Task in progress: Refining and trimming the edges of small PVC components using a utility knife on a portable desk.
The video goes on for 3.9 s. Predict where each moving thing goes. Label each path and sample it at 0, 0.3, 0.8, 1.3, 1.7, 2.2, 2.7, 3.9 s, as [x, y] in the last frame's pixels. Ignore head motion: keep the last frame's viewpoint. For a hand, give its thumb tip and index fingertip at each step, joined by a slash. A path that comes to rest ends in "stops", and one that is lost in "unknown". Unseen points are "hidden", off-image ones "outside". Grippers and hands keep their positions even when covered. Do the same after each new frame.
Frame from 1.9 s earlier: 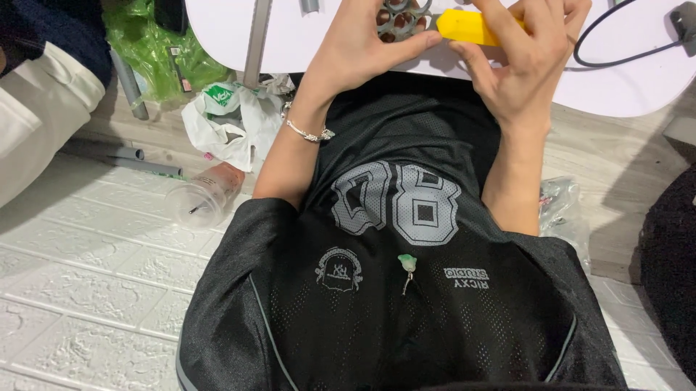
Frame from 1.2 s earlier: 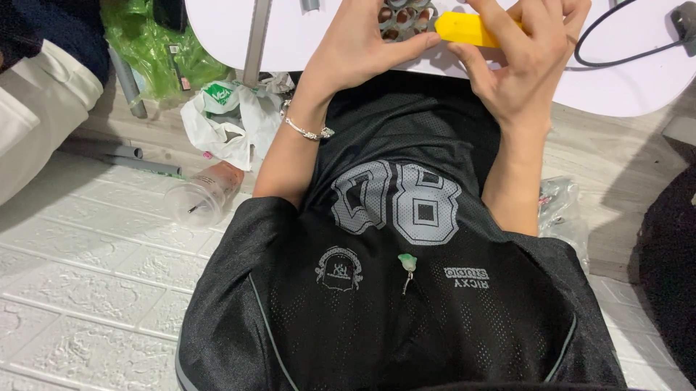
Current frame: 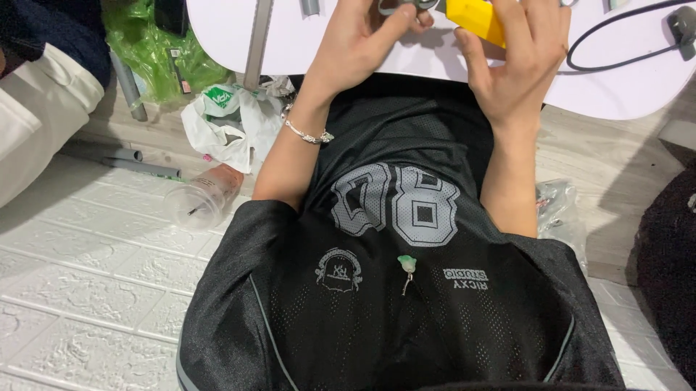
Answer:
yellow utility knife: [478, 18] [475, 22] [457, 25] [459, 26] [457, 31] [463, 28] [457, 32] [445, 39]
left hand: [413, 13]/outside outside outside [405, 2]/outside outside outside [395, 1]/[406, 2] [410, 13]/outside
right hand: [452, 27]/outside [448, 26]/outside [433, 33]/outside [437, 31]/outside [432, 37]/outside [437, 34]/outside [433, 38]/[456, 0] [421, 46]/[441, 15]

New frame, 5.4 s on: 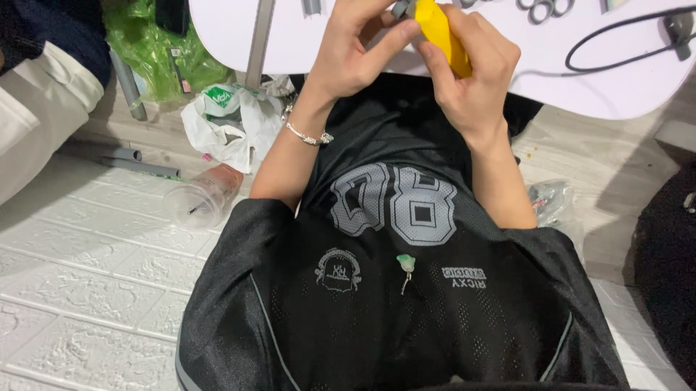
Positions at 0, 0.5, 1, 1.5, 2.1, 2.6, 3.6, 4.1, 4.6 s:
gray PVC ring cluster: [401, 9] outside outside [404, 0] [405, 1] [401, 2] [394, 2] [401, 4] [400, 6]
left hand: [411, 32]/[417, 7] [414, 24]/outside [413, 19]/outside [416, 23]/outside [416, 21]/[418, 12] [413, 21]/[419, 4] [412, 12]/outside [413, 20]/[417, 9] [413, 19]/[413, 18]
right hand: [417, 40]/[438, 5] [422, 35]/outside [421, 30]/outside [419, 31]/outside [418, 34]/[445, 1] [417, 35]/[443, 2] [423, 26]/outside [416, 35]/outside [419, 31]/outside

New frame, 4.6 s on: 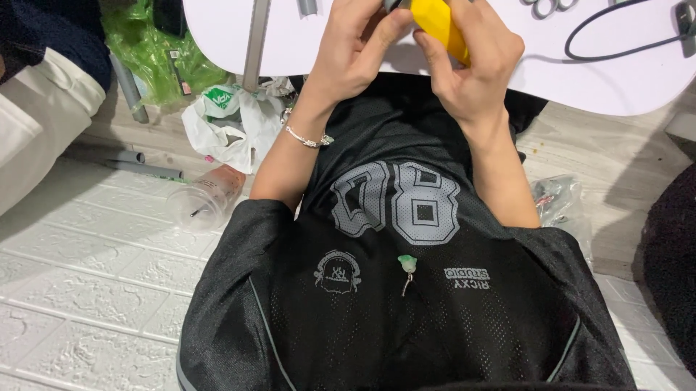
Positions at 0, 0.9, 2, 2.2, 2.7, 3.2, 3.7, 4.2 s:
left hand: [407, 17]/[408, 16] [405, 24]/[410, 7] [406, 20]/[411, 6] [406, 20]/[411, 6] [405, 21]/[408, 7] [406, 27]/outside [407, 23]/[413, 5] [404, 19]/[407, 8]
right hand: [415, 29]/outside [408, 39]/outside [409, 36]/outside [409, 33]/outside [408, 35]/outside [407, 37]/[430, 4] stops

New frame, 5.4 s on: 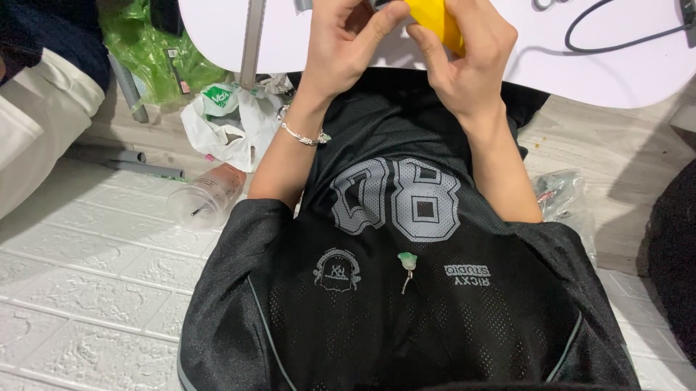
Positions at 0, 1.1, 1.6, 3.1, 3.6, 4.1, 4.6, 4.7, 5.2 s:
left hand: [402, 13]/[403, 1] [389, 7]/outside [405, 27]/outside outside outside outside outside outside outside

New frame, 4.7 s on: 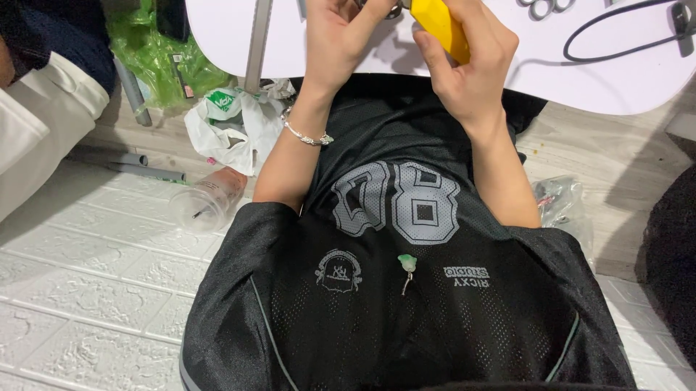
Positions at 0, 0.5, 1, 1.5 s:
gray PVC ring cluster: [391, 8] [383, 6] [380, 5] [377, 8]
left hand: [391, 0]/outside [400, 7]/outside stops

